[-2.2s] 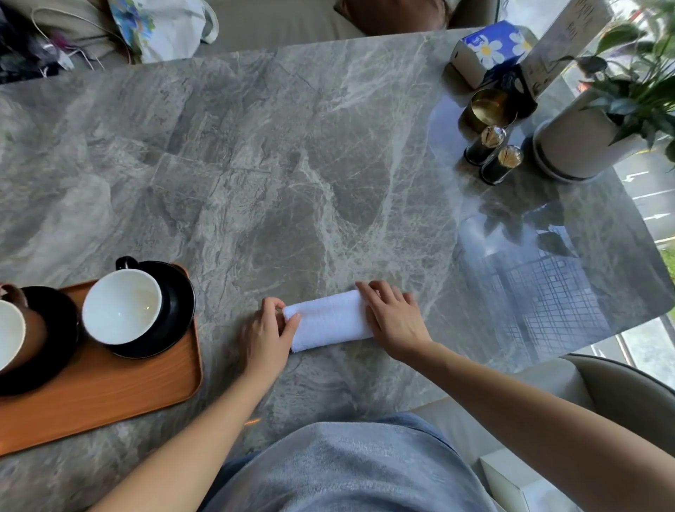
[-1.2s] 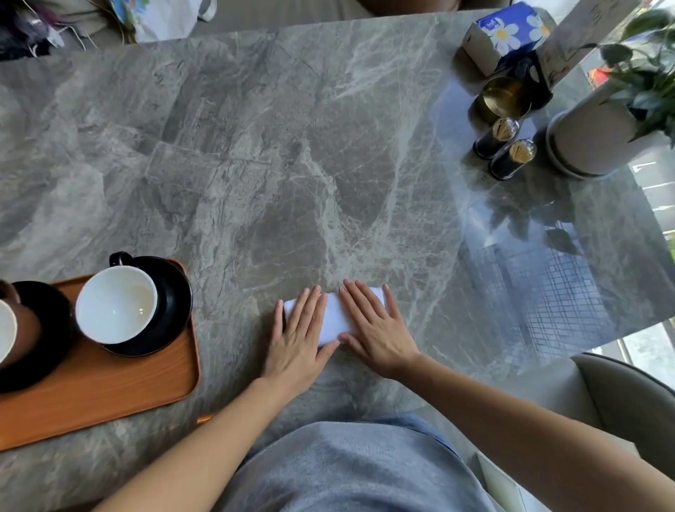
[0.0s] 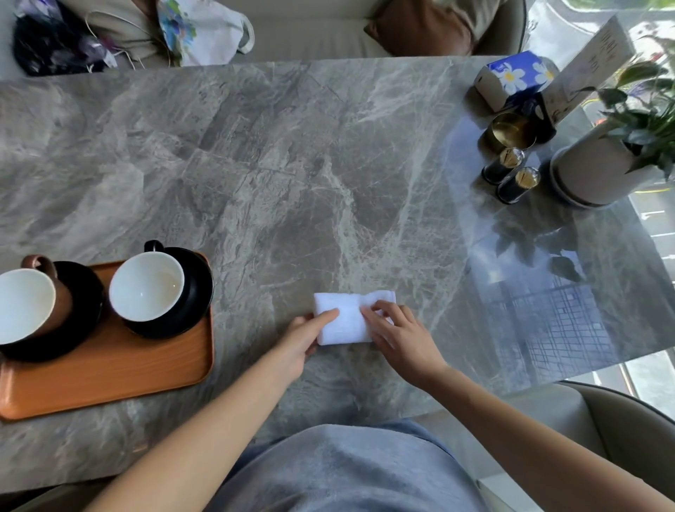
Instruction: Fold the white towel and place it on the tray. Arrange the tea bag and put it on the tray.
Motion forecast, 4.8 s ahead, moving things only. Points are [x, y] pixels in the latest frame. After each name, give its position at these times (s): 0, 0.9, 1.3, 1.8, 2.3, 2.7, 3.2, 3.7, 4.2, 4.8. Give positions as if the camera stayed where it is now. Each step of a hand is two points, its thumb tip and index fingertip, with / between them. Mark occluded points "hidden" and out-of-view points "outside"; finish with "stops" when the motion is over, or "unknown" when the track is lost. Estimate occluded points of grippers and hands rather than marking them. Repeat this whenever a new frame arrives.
white folded towel: [354, 317] [165, 366] [113, 372] [119, 371] [115, 370] [126, 369] [87, 381] [75, 374] stops
left hand: [337, 313]/[333, 315] [138, 363]/[143, 349] [101, 361]/[104, 353] [113, 366]/[106, 358] [127, 406]/[128, 355] [140, 398]/[132, 341] [60, 401]/[58, 355] outside outside outside
right hand: [374, 335]/[364, 309] [224, 341]/[216, 334] [175, 345]/[170, 340] [185, 337]/[181, 328] [153, 376]/[158, 367] [161, 367]/[172, 356] [93, 389]/[92, 380] outside outside outside

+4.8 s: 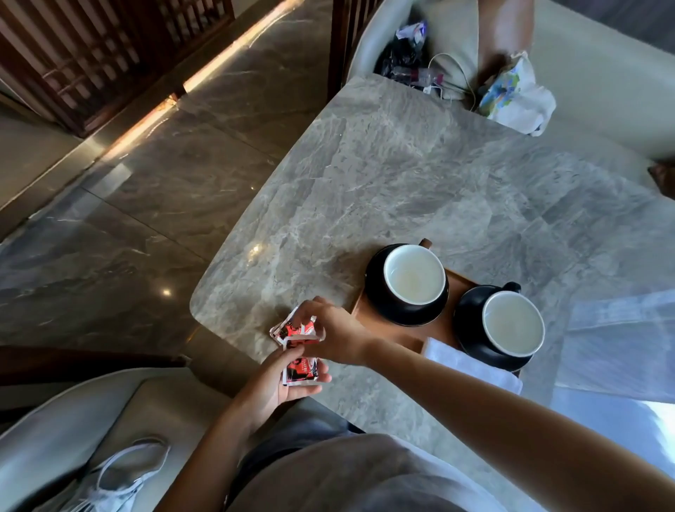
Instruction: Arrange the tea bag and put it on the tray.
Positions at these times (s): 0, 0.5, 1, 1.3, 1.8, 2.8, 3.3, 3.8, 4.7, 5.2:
stack of red tea bag packets: [301, 354] [267, 352] [281, 352] [272, 354] [242, 360] [306, 330] [338, 352] [358, 343] [360, 331] [374, 336]
left hand: [302, 344]/[320, 350] [268, 360]/[279, 343] [271, 331]/[291, 335] [272, 360]/[282, 348] [246, 359]/[254, 344] [318, 334]/[311, 315] [329, 313]/[357, 333] [366, 351]/[372, 332] [357, 332]/[361, 317] [358, 331]/[370, 316]
right hand: [299, 349]/[295, 326] [293, 334]/[305, 307] [289, 338]/[287, 335] [283, 323]/[292, 301] [291, 336]/[291, 323] [318, 314]/[327, 314] [340, 335]/[340, 331] [351, 360]/[351, 294] [369, 337]/[365, 333] [396, 331]/[380, 334]

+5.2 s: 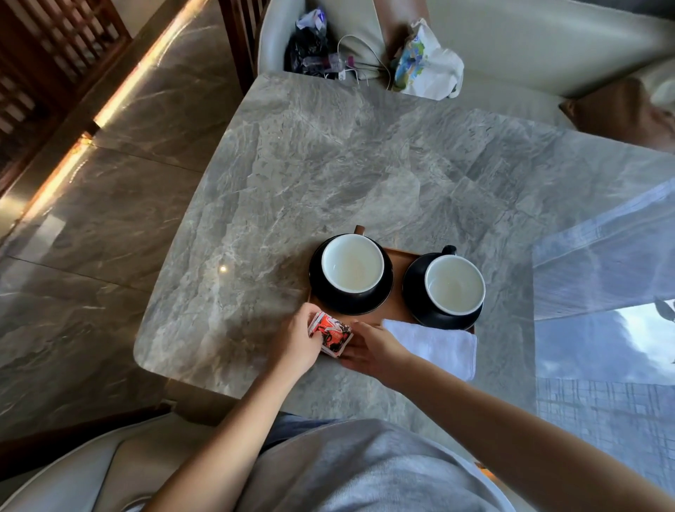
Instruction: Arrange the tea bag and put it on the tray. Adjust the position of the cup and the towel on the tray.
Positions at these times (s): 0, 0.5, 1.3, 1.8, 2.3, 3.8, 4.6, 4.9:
left hand: [313, 333]/[322, 315] [323, 326]/[322, 313] [316, 333]/[322, 314] [330, 350]/[333, 314] [330, 347]/[336, 318] [333, 258]/[334, 256] [332, 259]/[333, 258] [363, 241]/[363, 223]
right hand: [348, 323]/[336, 330] [353, 317]/[337, 329] [349, 339]/[343, 328] [350, 329]/[346, 327] [360, 313]/[343, 325] [369, 275]/[371, 262] [367, 272]/[373, 261] [424, 243]/[430, 222]

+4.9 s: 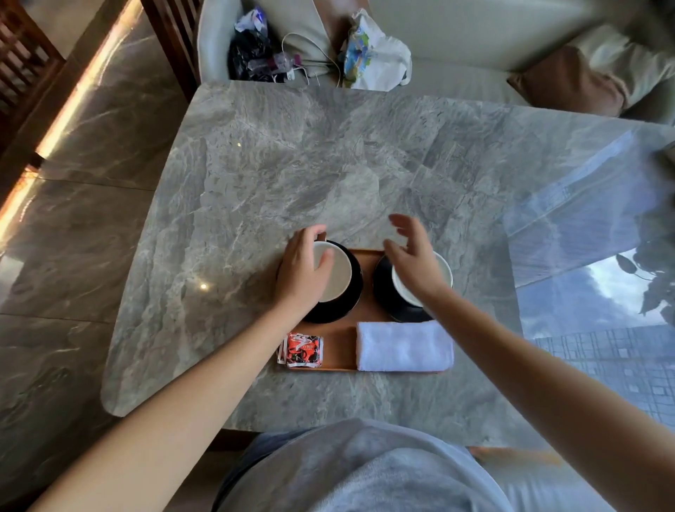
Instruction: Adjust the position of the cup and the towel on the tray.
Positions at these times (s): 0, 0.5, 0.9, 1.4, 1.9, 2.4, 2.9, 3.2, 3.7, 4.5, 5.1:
left hand: [325, 248]/[322, 230] [399, 280]/[384, 270] [397, 279]/[393, 276] [399, 279]/[392, 276] [392, 274]/[383, 267] [393, 276]/[383, 266] [304, 249]/[298, 238] [298, 269]/[279, 259] [296, 265]/[277, 261] [317, 255]/[301, 223] [377, 357]/[382, 326]
right hand: [386, 242]/[390, 219] [440, 293]/[436, 260] [443, 298]/[435, 260] [443, 296]/[433, 259] [449, 278]/[444, 275] [453, 275]/[458, 263] [347, 287]/[357, 278] [346, 286]/[356, 278] [347, 286]/[358, 274] [345, 286]/[343, 262] [424, 355]/[419, 332]

